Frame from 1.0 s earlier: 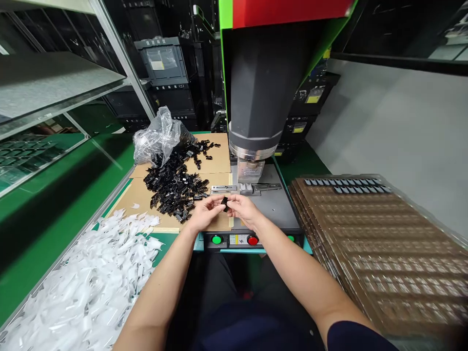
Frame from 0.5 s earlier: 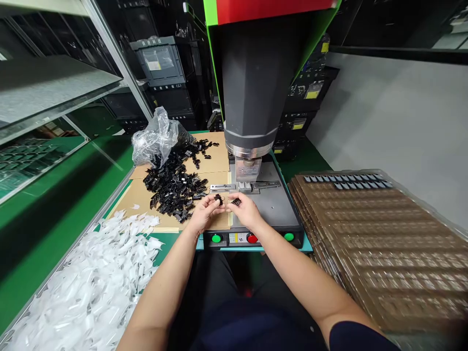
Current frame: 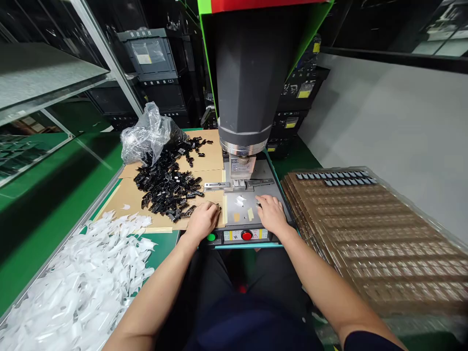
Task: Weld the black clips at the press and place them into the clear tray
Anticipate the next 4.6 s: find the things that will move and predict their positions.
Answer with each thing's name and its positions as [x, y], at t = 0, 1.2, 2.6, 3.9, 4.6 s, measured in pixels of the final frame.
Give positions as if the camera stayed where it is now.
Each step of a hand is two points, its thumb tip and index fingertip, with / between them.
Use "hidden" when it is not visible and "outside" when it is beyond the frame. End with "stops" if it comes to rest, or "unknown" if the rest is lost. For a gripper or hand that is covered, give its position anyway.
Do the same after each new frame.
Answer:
black plastic clip: hidden [237, 183] hidden hidden [239, 207]
black plastic clip: [259, 205] [242, 183] hidden [244, 182] [246, 206]
left hand: [218, 211]/[219, 212] [238, 186]/[239, 183] [239, 224]/[236, 206] unknown
right hand: [260, 207]/[256, 198] [243, 187]/[241, 181] [248, 209]/[243, 198] [241, 182]/[244, 177] [244, 211]/[244, 202]

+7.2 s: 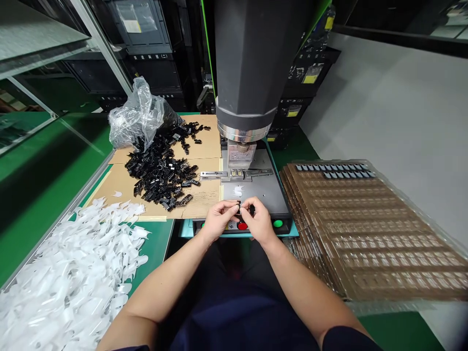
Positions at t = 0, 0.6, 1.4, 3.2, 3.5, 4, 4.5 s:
black plastic clip: [252, 210] [252, 210] [254, 214] [259, 182] hidden hidden hidden
white film piece: [237, 191] [237, 191] [237, 191] [237, 191] [237, 191] [236, 183] [236, 174]
white film piece: [241, 190] [241, 190] [241, 190] [241, 190] [241, 190] [242, 182] [243, 174]
left hand: [239, 208]/[238, 207] [240, 211]/[239, 208] [240, 215]/[242, 211] [95, 162]/[92, 155] [233, 198]/[235, 194] [232, 197]/[232, 198] [231, 179]/[238, 177]
right hand: [242, 208]/[244, 208] [242, 210]/[245, 210] [244, 213]/[247, 215] [258, 185]/[258, 179] [246, 191]/[241, 184] [245, 193]/[243, 194] [247, 178]/[241, 175]

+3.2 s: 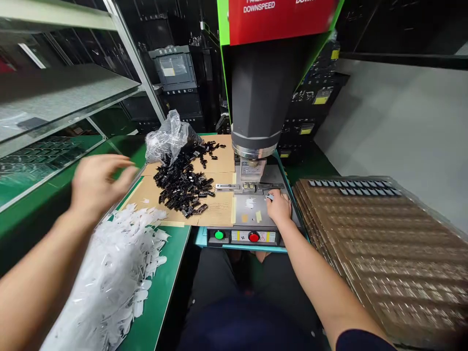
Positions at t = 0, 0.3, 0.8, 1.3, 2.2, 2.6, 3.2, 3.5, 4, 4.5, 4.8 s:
black plastic clip: hidden hidden hidden hidden hidden hidden [216, 193] [251, 200] [257, 190] [253, 186] [253, 186]
black plastic clip: hidden hidden hidden hidden hidden [204, 207] [212, 211] [217, 212] [232, 199] [247, 186] [247, 186]
white film piece: [249, 203] [249, 203] [248, 195] [247, 188] [245, 186] [245, 186] [245, 186] [245, 186] [245, 186] hidden hidden
white film piece: [252, 202] [252, 202] [253, 195] [253, 188] [251, 186] [251, 186] [251, 186] [251, 186] [251, 186] hidden hidden
left hand: [141, 173]/[139, 169] [244, 210]/[246, 206] [243, 209]/[243, 210] [242, 192]/[249, 190] [238, 212]/[240, 203] [205, 209]/[204, 206] [208, 213]/[219, 207] [219, 215]/[216, 210] [228, 203]/[230, 194] [248, 192]/[247, 184] [248, 193]/[247, 184]
right hand: [269, 199]/[269, 193] [257, 204]/[252, 197] [256, 206]/[253, 207] [257, 192]/[251, 188] [271, 199]/[267, 195] [258, 196]/[254, 193] [218, 195]/[217, 193] [251, 204]/[248, 200] [258, 192]/[255, 187] [253, 193]/[251, 184] [254, 194]/[251, 183]

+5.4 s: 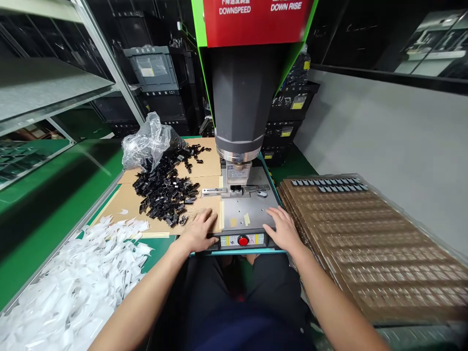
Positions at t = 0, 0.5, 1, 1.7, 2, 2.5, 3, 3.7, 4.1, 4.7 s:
black plastic clip: [239, 188] [239, 188] [239, 188] [239, 188] [239, 188] [241, 187] [242, 198] [239, 204] stops
black plastic clip: [233, 188] [233, 188] [233, 188] [233, 188] [233, 188] [234, 187] [236, 197] [232, 204] [229, 207] [227, 207]
left hand: [215, 238]/[217, 214] [205, 243]/[213, 217] [206, 246]/[213, 217] [211, 244]/[214, 218] [217, 234]/[214, 220] [234, 192]/[235, 188] [238, 202]/[235, 196] [236, 211]/[231, 205] [227, 206]/[229, 201] [227, 205]/[229, 200]
right hand: [266, 223]/[264, 210] [275, 238]/[265, 215] [270, 239]/[264, 213] [267, 236]/[264, 213] [262, 224]/[262, 213] [239, 191]/[241, 186] [241, 200]/[242, 194] [234, 209]/[237, 202] [241, 204]/[239, 195] [241, 204]/[238, 197]

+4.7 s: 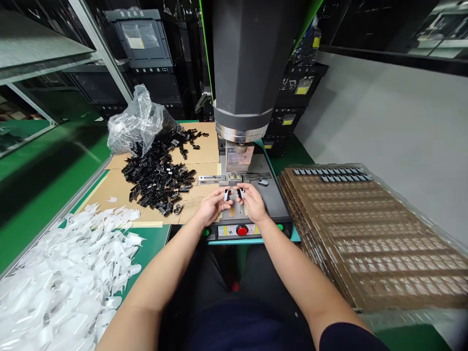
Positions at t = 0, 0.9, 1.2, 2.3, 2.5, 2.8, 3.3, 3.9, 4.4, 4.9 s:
black plastic clip: [241, 193] [321, 178] [330, 178] [316, 181] [318, 181] [322, 181] hidden hidden hidden hidden
left hand: [227, 193]/[230, 188] [239, 204]/[235, 208] [242, 207]/[238, 213] [240, 207]/[236, 213] [241, 206]/[236, 212] [243, 208]/[236, 213] [241, 207]/[236, 212] [242, 206]/[237, 212] [244, 203]/[235, 206] [132, 206]/[129, 198]
right hand: [243, 193]/[239, 185] [315, 182]/[315, 175] [326, 181]/[329, 178] [315, 181]/[320, 177] [317, 180]/[320, 176] [321, 183]/[324, 180] [316, 182]/[319, 180] [317, 181]/[320, 181] [275, 179]/[275, 176] [243, 188]/[242, 186]

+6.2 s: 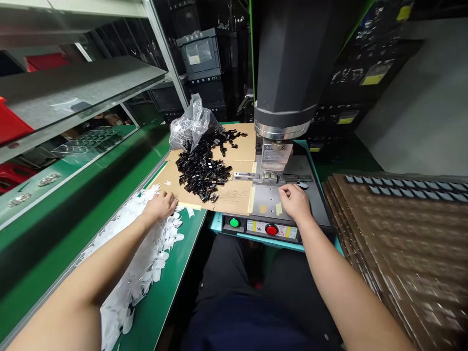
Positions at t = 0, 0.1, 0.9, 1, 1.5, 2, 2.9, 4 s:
bunch of white film pieces: [174, 205] [173, 204] [171, 201] [172, 198] [168, 183] [258, 189] [272, 194] [272, 194]
left hand: [178, 200]/[174, 198] [176, 200]/[173, 198] [174, 196]/[172, 195] [174, 197]/[173, 195] [173, 181]/[171, 180] [260, 190]/[259, 187] [225, 207]/[224, 196] [169, 188]/[171, 188]
right hand: [282, 191]/[280, 192] [282, 191]/[280, 192] [282, 191]/[280, 192] [282, 191]/[280, 192] [284, 190]/[282, 190] [297, 186]/[295, 187] [286, 188]/[284, 185] [286, 188]/[285, 187]

